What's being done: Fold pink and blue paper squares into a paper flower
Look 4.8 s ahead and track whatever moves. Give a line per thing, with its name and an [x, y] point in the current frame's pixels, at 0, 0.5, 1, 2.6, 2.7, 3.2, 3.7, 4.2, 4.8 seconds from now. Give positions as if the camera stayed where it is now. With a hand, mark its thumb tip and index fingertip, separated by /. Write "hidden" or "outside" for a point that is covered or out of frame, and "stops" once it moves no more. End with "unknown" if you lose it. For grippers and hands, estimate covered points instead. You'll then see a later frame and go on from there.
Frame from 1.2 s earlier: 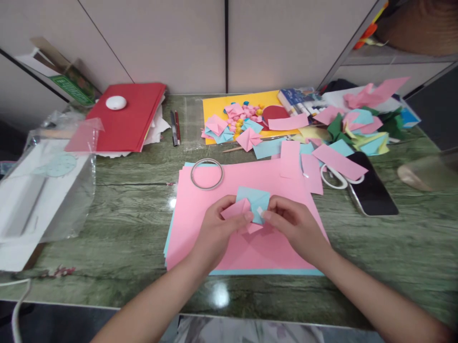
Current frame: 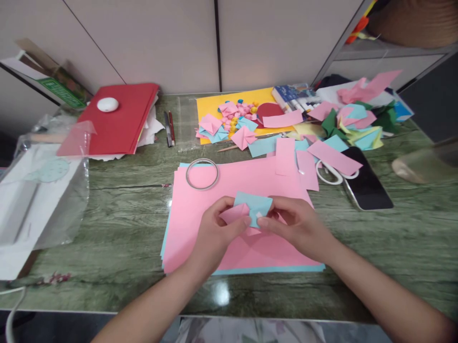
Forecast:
pink and blue folded paper flower piece: [249, 211] [250, 213] [246, 208] [242, 215] [242, 214] [242, 213] [243, 210] [239, 205] [243, 208]
right hand: [257, 219]/[261, 223] [258, 218]/[264, 225] [269, 214]/[273, 217] [263, 219]/[257, 221] [262, 220]/[258, 222] [265, 217]/[260, 221] [322, 165]/[317, 161] [279, 217]/[274, 218] [268, 222]/[266, 225]

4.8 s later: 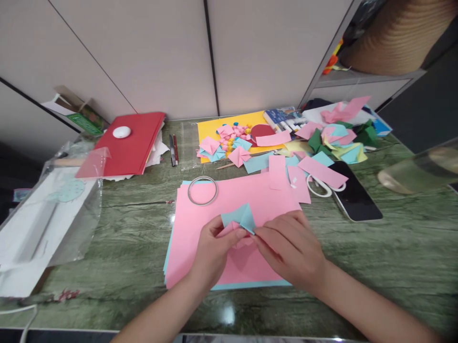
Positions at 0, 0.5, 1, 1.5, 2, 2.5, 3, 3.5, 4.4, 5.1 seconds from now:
pink and blue folded paper flower piece: [238, 222] [240, 225] [241, 227] [241, 225] [242, 224] [241, 226] [250, 231] [251, 232] [250, 230] [253, 234]
left hand: [246, 230]/[241, 220] [245, 232]/[239, 228] [246, 233]/[239, 227] [241, 233]/[228, 220] [241, 235]/[249, 227] [246, 238]/[252, 232] [253, 239]/[258, 242] [253, 238]/[255, 243] [251, 239]/[252, 239] [253, 245]/[256, 246]
right hand: [259, 234]/[257, 237] [260, 238]/[259, 240] [261, 233]/[260, 239] [258, 234]/[259, 241] [257, 234]/[257, 240] [258, 234]/[258, 243] [260, 226]/[265, 230] [259, 227]/[264, 234] [262, 235]/[260, 238] [259, 231]/[265, 238]

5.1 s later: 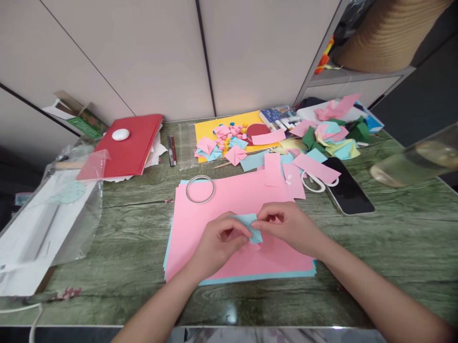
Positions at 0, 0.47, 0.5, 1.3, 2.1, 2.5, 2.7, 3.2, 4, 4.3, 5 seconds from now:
pink and blue folded paper flower piece: [248, 229] [247, 229] [247, 228] [237, 219] [225, 214] [244, 225] [249, 225] [247, 227] [249, 230] stops
pink folded paper square: [235, 155] [235, 155] [235, 155] [236, 159] [237, 172] [259, 213] [262, 215] [261, 217] [265, 224] [267, 225] [266, 219]
left hand: [248, 239]/[251, 239] [247, 238]/[250, 234] [247, 238]/[249, 235] [238, 228]/[239, 225] [226, 222]/[223, 221] [244, 235]/[243, 236] [250, 236]/[247, 236] [250, 238]/[247, 237] [251, 239]/[252, 239] [250, 236]/[254, 236] [249, 242]/[258, 246]
right hand: [254, 225]/[259, 232] [253, 225]/[259, 231] [252, 225]/[259, 231] [238, 151]/[237, 147] [255, 173]/[254, 174] [278, 221]/[274, 221] [277, 226]/[273, 227] [274, 230]/[265, 229] [277, 229]/[267, 234] [273, 229]/[269, 233] [283, 252]/[269, 244]

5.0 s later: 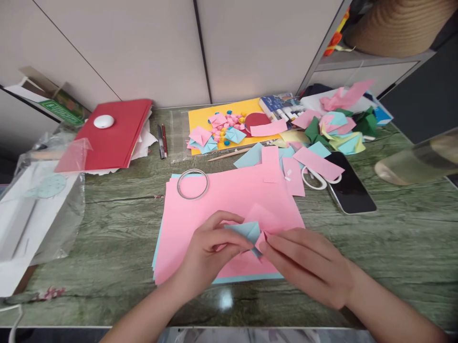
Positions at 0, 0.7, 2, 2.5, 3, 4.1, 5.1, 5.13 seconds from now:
pink folded paper square: [263, 227] [260, 230] [269, 225] [262, 223] [260, 232] [259, 236] stops
left hand: [243, 246]/[252, 251] [243, 241]/[252, 245] [245, 241]/[252, 246] [241, 241]/[250, 246] [239, 246]/[249, 247] [245, 243]/[253, 237] [247, 246]/[256, 232] [247, 246]/[256, 232]
right hand: [281, 262]/[265, 251] [274, 246]/[260, 243] [278, 248]/[262, 242] [272, 244]/[263, 237] [271, 240]/[261, 244] [271, 252]/[261, 255] [262, 247]/[256, 250] [262, 246]/[256, 250]

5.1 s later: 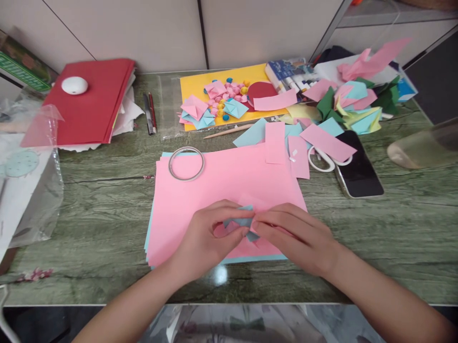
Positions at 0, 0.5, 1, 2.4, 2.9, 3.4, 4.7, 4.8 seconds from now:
left hand: [246, 231]/[256, 215] [249, 229]/[257, 215] [246, 226]/[258, 217] [247, 236]/[260, 224] stops

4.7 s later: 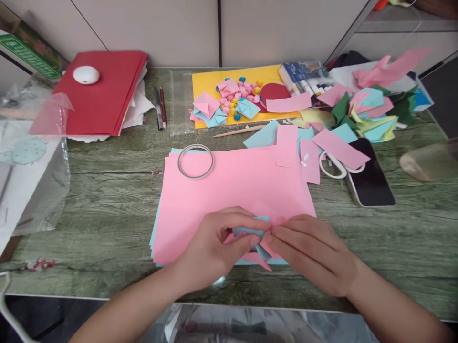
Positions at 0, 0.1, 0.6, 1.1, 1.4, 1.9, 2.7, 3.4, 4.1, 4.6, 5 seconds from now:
pink and blue folded paper flower piece: [254, 234] [253, 232] [255, 232] [255, 231] [256, 231] [251, 229] [250, 224] [252, 225] [250, 225] [248, 222] [244, 218]
pink folded paper square: [269, 225] [268, 225] [268, 224] [267, 222] [267, 222] [268, 223] [266, 211] [267, 211] [272, 216] [271, 212] [267, 209]
left hand: [261, 240]/[273, 228] [261, 238]/[273, 227] [263, 234]/[272, 224] [264, 233]/[272, 223] [264, 233]/[273, 224] [257, 232]/[272, 222] [249, 229]/[268, 218] [249, 233]/[269, 217] [257, 236]/[256, 194] [261, 236]/[257, 200] [261, 232]/[255, 202]

